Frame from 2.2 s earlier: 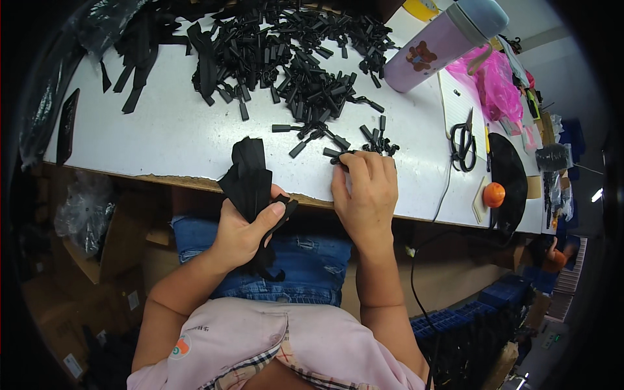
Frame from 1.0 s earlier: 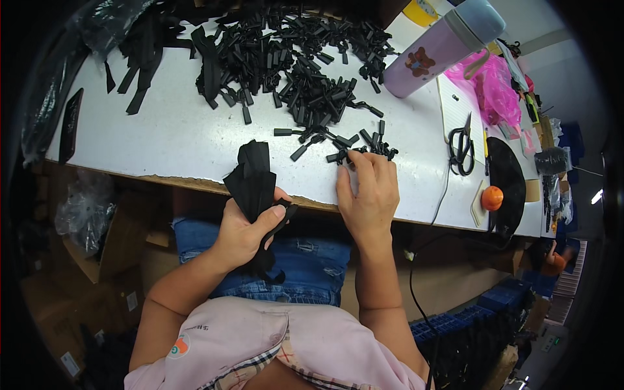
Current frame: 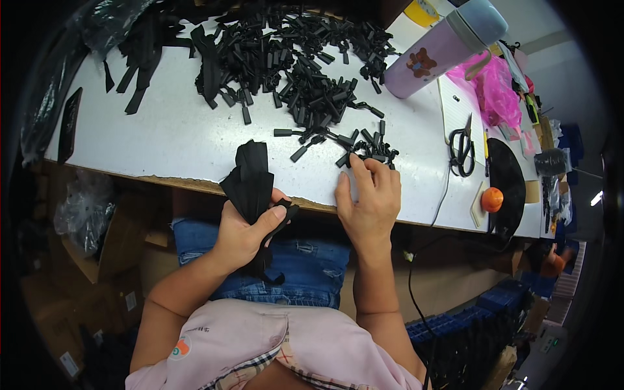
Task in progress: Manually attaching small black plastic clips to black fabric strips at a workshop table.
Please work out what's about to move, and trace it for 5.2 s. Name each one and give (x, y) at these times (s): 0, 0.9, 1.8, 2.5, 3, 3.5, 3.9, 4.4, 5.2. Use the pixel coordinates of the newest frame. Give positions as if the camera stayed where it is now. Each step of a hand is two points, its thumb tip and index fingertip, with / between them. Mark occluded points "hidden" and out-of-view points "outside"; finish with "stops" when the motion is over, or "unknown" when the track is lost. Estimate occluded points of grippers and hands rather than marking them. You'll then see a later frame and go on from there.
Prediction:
black plastic zipper clip: (344, 159) (344, 151) (311, 183) (291, 183) (289, 175) (293, 193) hidden hidden hidden
right hand: (348, 177)/(357, 159) (340, 169)/(357, 153) (341, 183)/(330, 175) (309, 204)/(306, 192) (300, 211)/(300, 199) (293, 210)/(300, 201) (300, 214)/(300, 212) (292, 218)/(292, 216) (285, 244)/(287, 232)

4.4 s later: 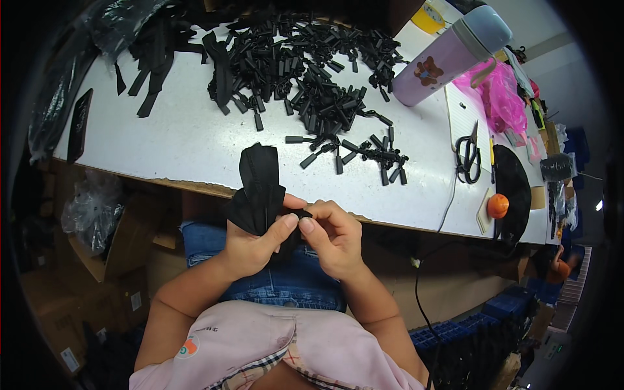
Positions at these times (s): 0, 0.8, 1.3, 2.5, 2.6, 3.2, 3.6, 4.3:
bundle of black fabric strips: (259, 200) (257, 198) (263, 201) (274, 204) (276, 204) (263, 203) (260, 201) (266, 206)
left hand: (292, 218)/(297, 203) (286, 214)/(288, 214) (294, 229)/(294, 215) (302, 220)/(302, 210) (302, 220)/(302, 211) (297, 218)/(297, 201) (296, 223)/(300, 211) (295, 227)/(300, 214)
right hand: (303, 223)/(302, 221) (295, 248)/(298, 236) (300, 232)/(304, 222) (316, 218)/(321, 209) (315, 218)/(320, 210) (305, 220)/(311, 213) (307, 224)/(309, 220) (308, 226)/(304, 228)

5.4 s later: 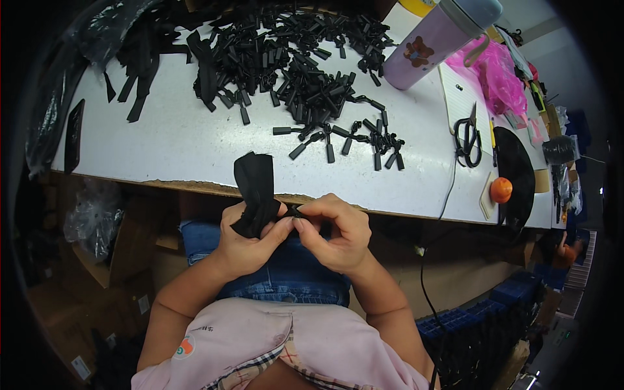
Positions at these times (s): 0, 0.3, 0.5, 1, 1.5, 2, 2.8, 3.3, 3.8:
bundle of black fabric strips: (256, 202) (264, 202) (261, 204) (248, 207) (266, 204) (252, 216) (257, 196) (264, 196) (265, 194)
black plastic zipper clip: (344, 133) (344, 133) (344, 133) (344, 133) (344, 133) (344, 133) (314, 163) (292, 187) (291, 183)
left hand: (289, 221)/(286, 213) (292, 221)/(291, 211) (291, 222)/(291, 212) (286, 224)/(286, 218) (294, 228)/(293, 213) (290, 230)/(292, 224) (291, 211)/(289, 202) (292, 214)/(289, 206) (287, 215)/(286, 207)
right hand: (300, 221)/(305, 209) (298, 218)/(304, 210) (299, 219)/(305, 211) (295, 232)/(297, 220) (296, 218)/(298, 203) (299, 223)/(300, 222) (352, 165)/(352, 159) (310, 212)/(303, 199) (307, 213)/(294, 199)

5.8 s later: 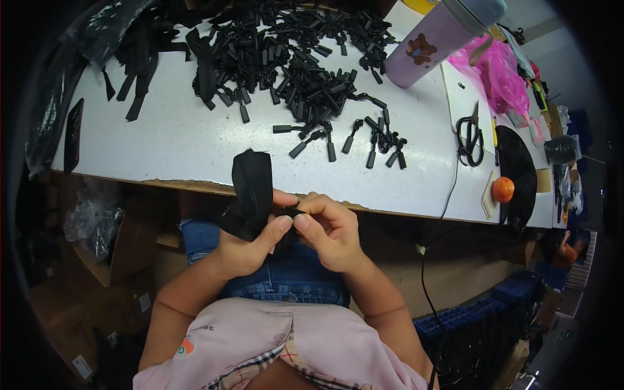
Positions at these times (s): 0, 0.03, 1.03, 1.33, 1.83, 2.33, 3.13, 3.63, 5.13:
bundle of black fabric strips: (252, 202) (252, 202) (255, 188) (247, 192) (255, 199) (252, 206) (264, 196) (262, 196) (252, 190)
black plastic zipper clip: (373, 125) (373, 125) (373, 125) (373, 125) (373, 125) (373, 125) (298, 200) (298, 200) (293, 189)
left hand: (287, 220)/(290, 201) (287, 220)/(290, 200) (277, 206)/(280, 200) (269, 211)/(276, 214) (289, 222)/(290, 199) (290, 222)/(287, 214) (293, 214)/(293, 206) (292, 217)/(290, 207) (284, 205)/(288, 189)
right hand: (299, 219)/(294, 218) (299, 219)/(295, 218) (282, 224)/(290, 209) (291, 223)/(291, 212) (300, 216)/(296, 214) (325, 200)/(323, 194) (315, 214)/(315, 203) (310, 216)/(301, 204) outside

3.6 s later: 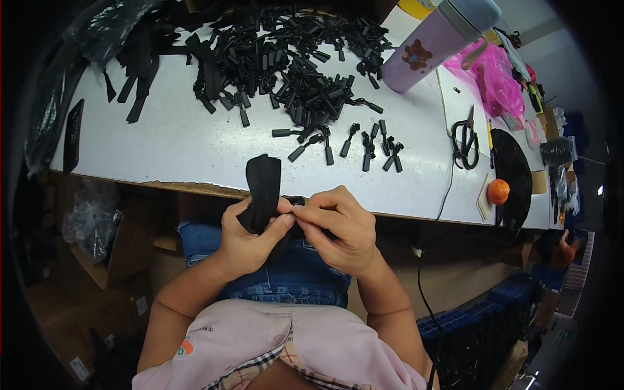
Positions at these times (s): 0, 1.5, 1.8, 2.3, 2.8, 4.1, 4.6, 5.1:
bundle of black fabric strips: (261, 199) (251, 192) (251, 192) (246, 190) (245, 195) (249, 204) (250, 202) (268, 202)
black plastic zipper clip: (296, 202) (292, 192) (292, 191) (290, 189) (286, 189) hidden hidden hidden
left hand: (290, 219)/(289, 210) (283, 207)/(287, 192) (283, 208)/(287, 193) (278, 205)/(281, 188) (276, 209)/(279, 192) (283, 223)/(291, 210) (281, 220)/(285, 214) (278, 216)/(285, 222)
right hand: (308, 218)/(300, 206) outside outside outside outside (296, 223)/(296, 218) (293, 229)/(297, 221) (293, 221)/(296, 193)

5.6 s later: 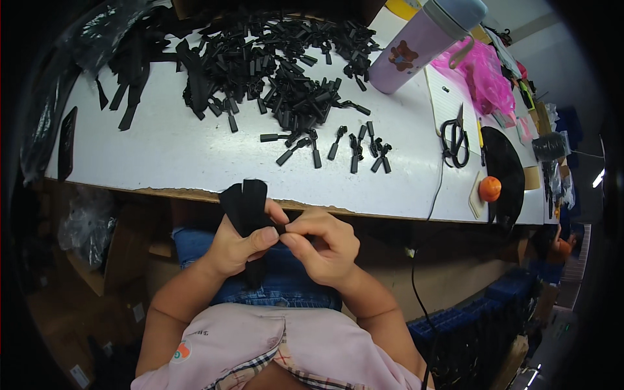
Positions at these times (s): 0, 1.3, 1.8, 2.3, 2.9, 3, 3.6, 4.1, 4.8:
bundle of black fabric strips: (247, 214) (250, 224) (240, 222) (236, 217) (239, 223) (241, 225) (246, 210) (243, 231) (242, 214)
black plastic zipper clip: (362, 136) (305, 186) (284, 195) (284, 195) (285, 196) (285, 197) hidden hidden hidden
left hand: (275, 232)/(277, 220) (283, 221)/(281, 215) (279, 219)/(278, 209) (274, 220)/(278, 208) (274, 220)/(280, 208) (275, 221)/(281, 210) (270, 210)/(271, 209) (276, 224)/(276, 215) (261, 207)/(265, 201)
right hand: (285, 236)/(290, 229) (324, 196)/(325, 186) (291, 217)/(292, 209) (291, 222)/(291, 217) (288, 224)/(286, 219) (288, 224)/(286, 220) (277, 229)/(281, 215) (285, 227)/(284, 221) (372, 157)/(377, 153)

